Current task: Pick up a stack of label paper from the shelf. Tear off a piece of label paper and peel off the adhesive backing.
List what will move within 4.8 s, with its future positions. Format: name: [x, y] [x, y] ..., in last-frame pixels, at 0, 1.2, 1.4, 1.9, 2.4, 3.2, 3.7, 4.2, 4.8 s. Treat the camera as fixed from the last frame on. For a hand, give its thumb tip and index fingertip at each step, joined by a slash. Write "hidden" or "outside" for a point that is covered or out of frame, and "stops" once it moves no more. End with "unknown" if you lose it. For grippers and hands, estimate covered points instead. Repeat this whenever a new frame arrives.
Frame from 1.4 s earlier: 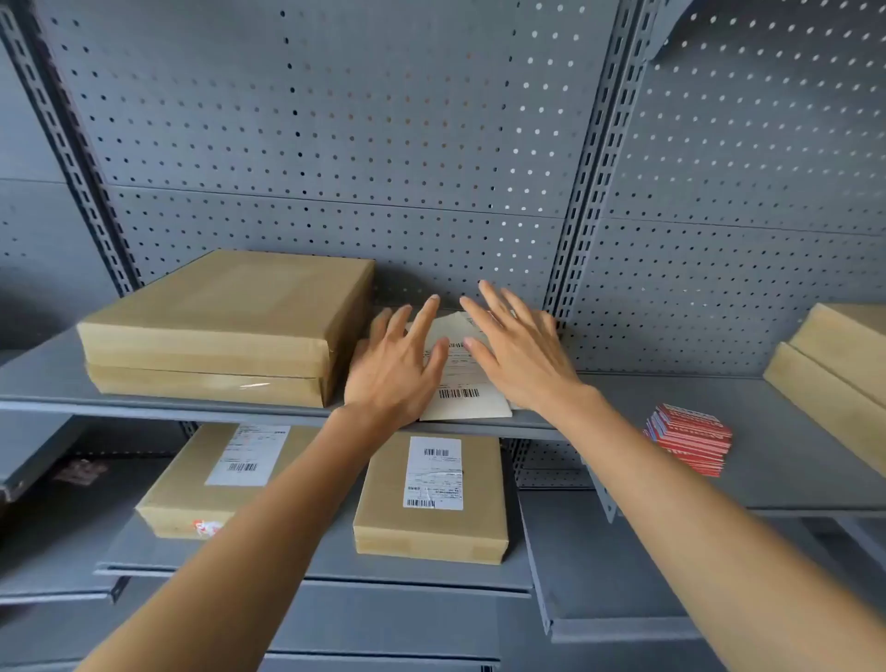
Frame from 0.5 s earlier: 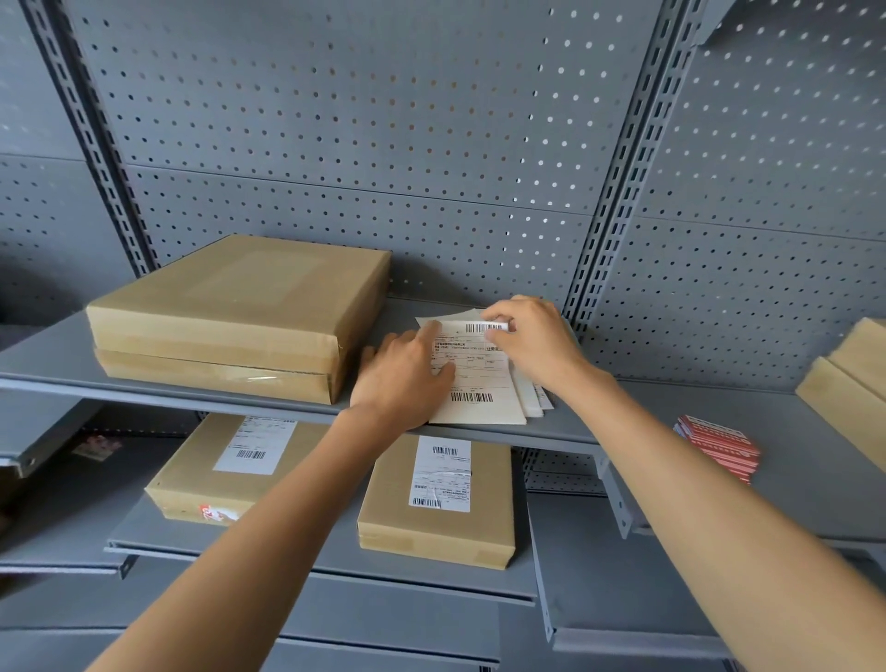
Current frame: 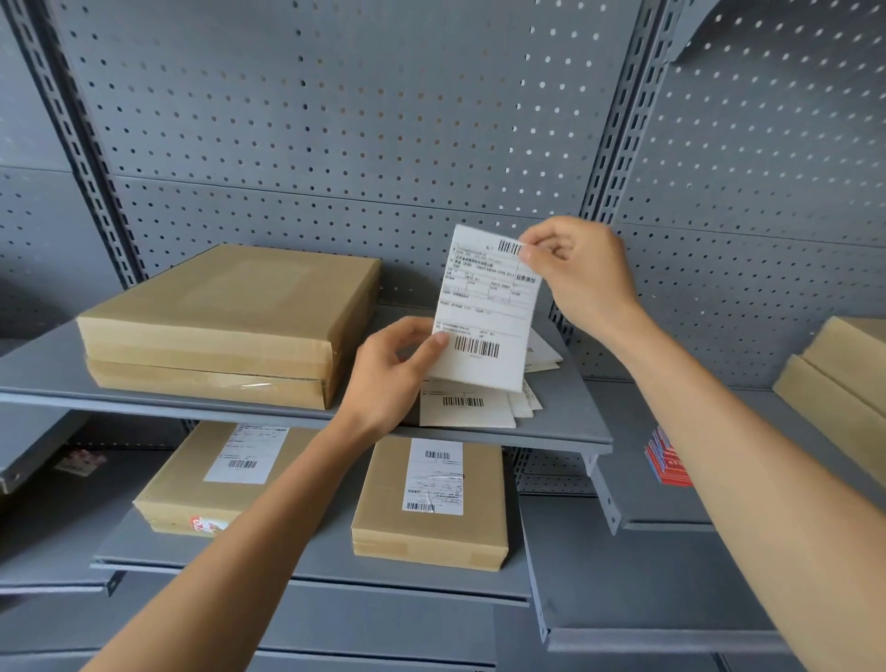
folded strip of shipping labels: [483, 310] [474, 360] [464, 363] [436, 376] [427, 374] [434, 377] [425, 360] [426, 362] [425, 373]
single white shipping label: hidden hidden hidden [544, 322] [528, 328] [566, 346] [559, 308] [543, 319] [562, 338]
left hand: [441, 333]/[449, 329] [448, 337]/[456, 352] [443, 337]/[451, 343] [467, 310]/[471, 321] [466, 299]/[468, 307] [491, 333]/[479, 337] [479, 293]/[474, 296] [494, 336]/[473, 305] [497, 340]/[499, 330]
right hand: [526, 250]/[519, 245] [436, 324]/[431, 327] [436, 339]/[446, 341] [476, 304]/[482, 317] [478, 291]/[475, 298] [501, 325]/[505, 325] [509, 299]/[505, 280] [505, 328]/[504, 324] [505, 334]/[505, 331]

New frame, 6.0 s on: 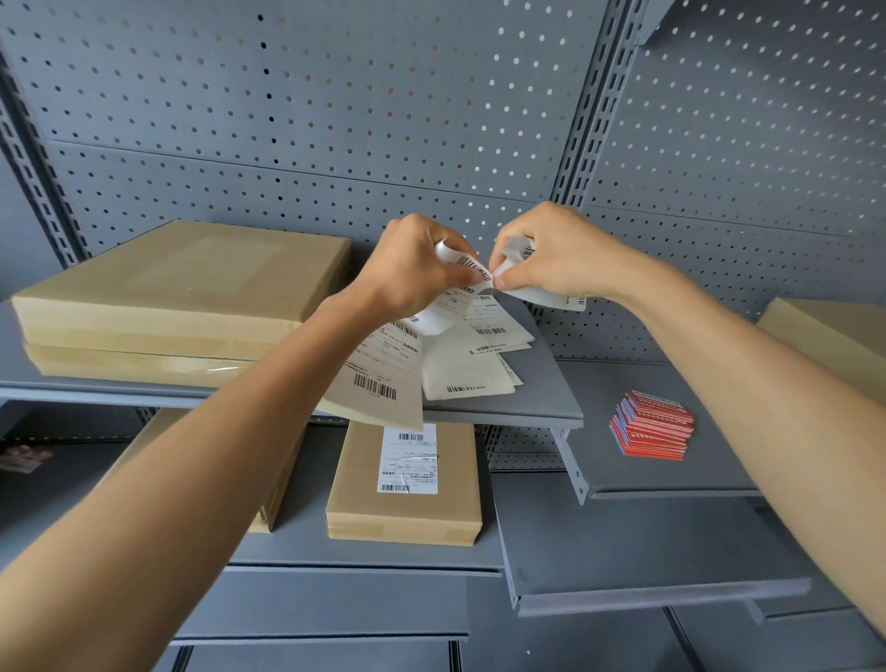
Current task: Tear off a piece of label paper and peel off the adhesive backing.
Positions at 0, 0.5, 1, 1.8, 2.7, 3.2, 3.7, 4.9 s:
folded strip of shipping labels: [401, 339] [396, 323] [445, 289] [447, 358] [412, 339] stops
single white shipping label: [537, 283] [549, 266] [563, 277] [531, 316] [437, 182] [248, 55] [110, 25] [197, 66]
left hand: [481, 275]/[478, 268] [460, 236]/[452, 235] [467, 203]/[455, 209] [471, 346]/[469, 349] [391, 211]/[391, 218] [234, 150]/[227, 151] [159, 148]/[168, 137] [139, 148]/[147, 152]
right hand: [496, 284]/[491, 276] [512, 260]/[511, 252] [568, 262]/[537, 267] [486, 293]/[479, 296] [414, 146]/[410, 113] [306, 79]/[300, 31] [157, 80]/[169, 96] [250, 118]/[248, 130]

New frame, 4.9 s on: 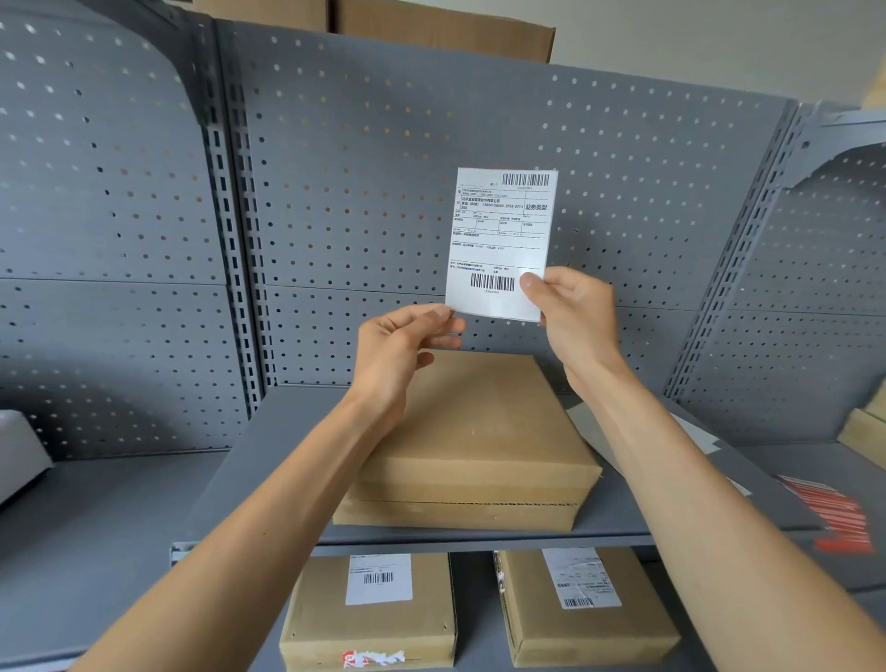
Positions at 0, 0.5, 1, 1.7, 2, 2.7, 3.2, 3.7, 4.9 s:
single white shipping label: [500, 244] [491, 262] [458, 336] [453, 337] [453, 336] [459, 283] [482, 251] [544, 210] [487, 259]
white label backing paper: hidden hidden hidden hidden hidden [445, 311] [454, 282] [513, 239] [436, 305]
left hand: [444, 312]/[452, 315] [436, 309]/[449, 312] [432, 309]/[442, 316] [431, 310]/[439, 317] [436, 312]/[444, 321] [429, 321]/[434, 333] [422, 316]/[426, 332] [395, 317]/[404, 328] [432, 295]/[420, 307]
right hand: [531, 279]/[521, 287] [519, 286]/[535, 257] [454, 309]/[446, 310] [450, 309]/[440, 303] [453, 305]/[442, 310] [491, 256]/[483, 270] [538, 212]/[521, 221] [593, 176]/[575, 177] [541, 221]/[528, 228]

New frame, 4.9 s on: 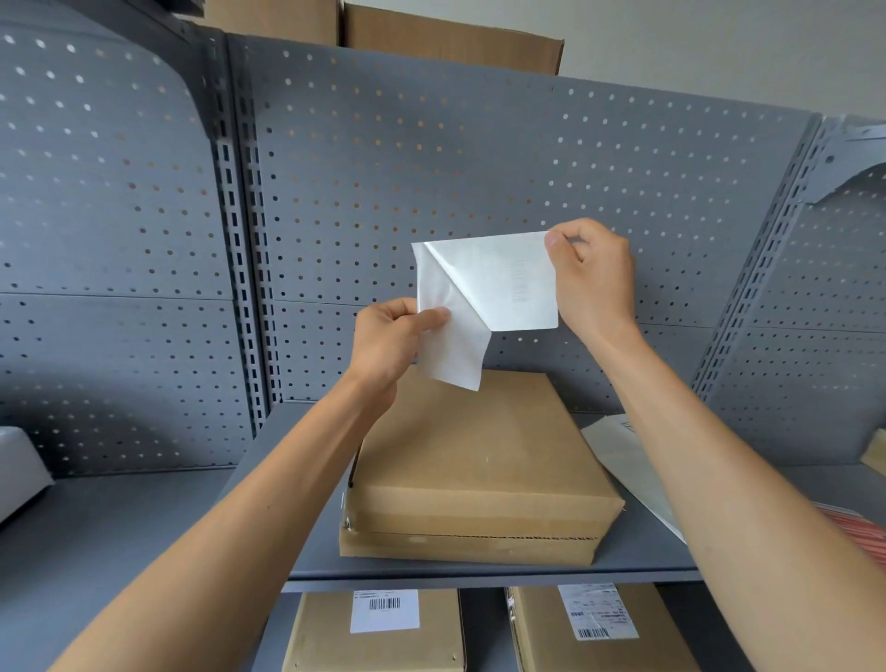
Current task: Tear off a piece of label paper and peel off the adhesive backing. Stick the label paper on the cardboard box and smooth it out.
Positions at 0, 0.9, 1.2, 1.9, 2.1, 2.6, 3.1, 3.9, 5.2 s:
single white shipping label: [501, 277] [534, 239] [487, 267] [438, 284] [456, 280] [462, 276] [473, 295] [484, 297] [470, 407]
white label backing paper: [448, 326] [354, 326] [297, 375] [303, 485] stops
left hand: [445, 313]/[432, 326] [362, 316]/[354, 315] [319, 354]/[298, 342] [358, 341]/[362, 347] [416, 278]/[425, 298] [441, 277]/[453, 279] [443, 281]/[458, 277] [443, 282]/[443, 285] [428, 386]/[425, 404]
right hand: [559, 239]/[544, 245] [614, 225]/[601, 225] [527, 229]/[513, 234] [505, 240]/[493, 253] [513, 234]/[503, 250] [488, 316]/[488, 322] [521, 275]/[533, 255] [517, 280]/[514, 290] [512, 395]/[526, 397]

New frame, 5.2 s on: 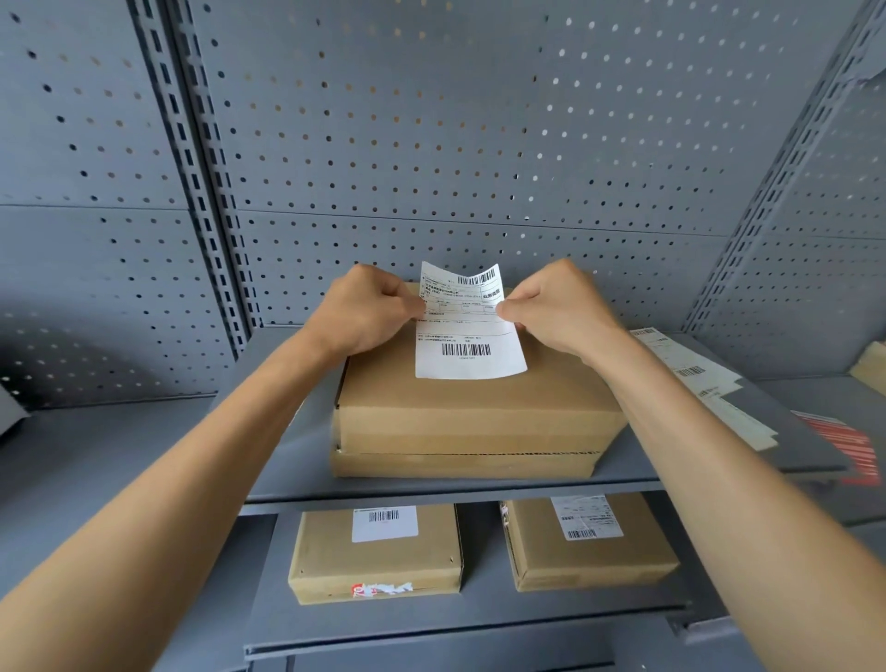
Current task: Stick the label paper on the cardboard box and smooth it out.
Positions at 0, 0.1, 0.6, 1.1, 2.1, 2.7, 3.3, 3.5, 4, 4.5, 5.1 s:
left hand: [419, 302]/[416, 322] [419, 307]/[412, 326] [421, 317]/[415, 333] [421, 322]/[410, 333] [443, 289]/[421, 291] [419, 284]/[421, 289] [451, 296]/[406, 309] [457, 306]/[406, 306] [444, 305]/[409, 311] [441, 296]/[409, 308] [453, 320]/[402, 327]
right hand: [511, 311]/[525, 313] [509, 314]/[524, 316] [512, 322]/[521, 327] [506, 325]/[523, 331] [468, 291]/[498, 303] [497, 290]/[498, 309] [460, 298]/[507, 331] [461, 305]/[514, 304] [488, 306]/[509, 309] [500, 305]/[528, 326] [486, 314]/[512, 330]

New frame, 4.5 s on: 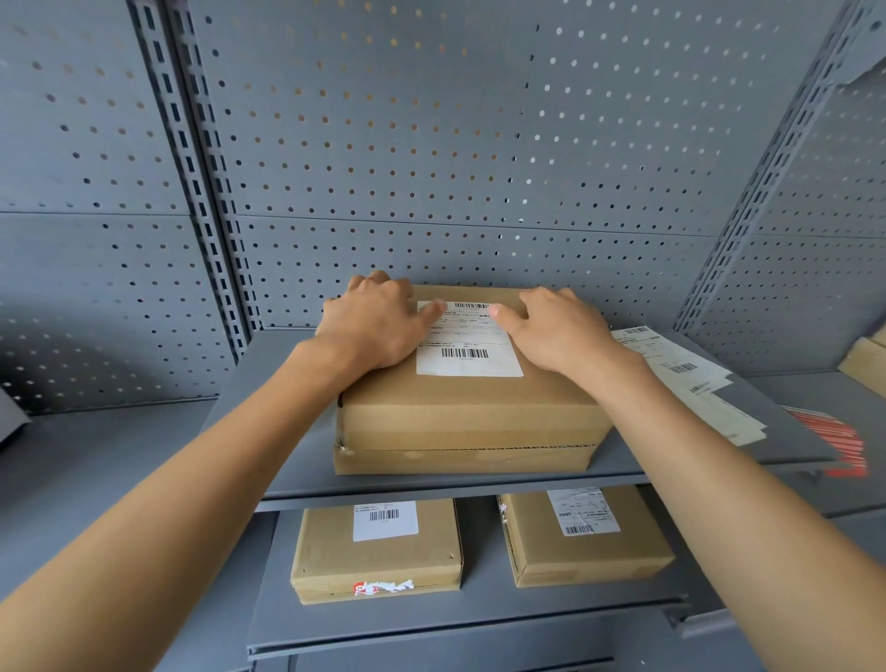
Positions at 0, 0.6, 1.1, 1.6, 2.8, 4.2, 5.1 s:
left hand: [439, 297]/[407, 309] [451, 320]/[401, 328] [425, 313]/[391, 337] [458, 343]/[406, 344] [477, 343]/[432, 331] [454, 284]/[401, 295] [420, 283]/[406, 295]
right hand: [496, 305]/[524, 325] [482, 314]/[508, 329] [505, 311]/[532, 335] [465, 339]/[515, 317] [476, 341]/[507, 308] [469, 280]/[507, 299] [503, 290]/[521, 304]

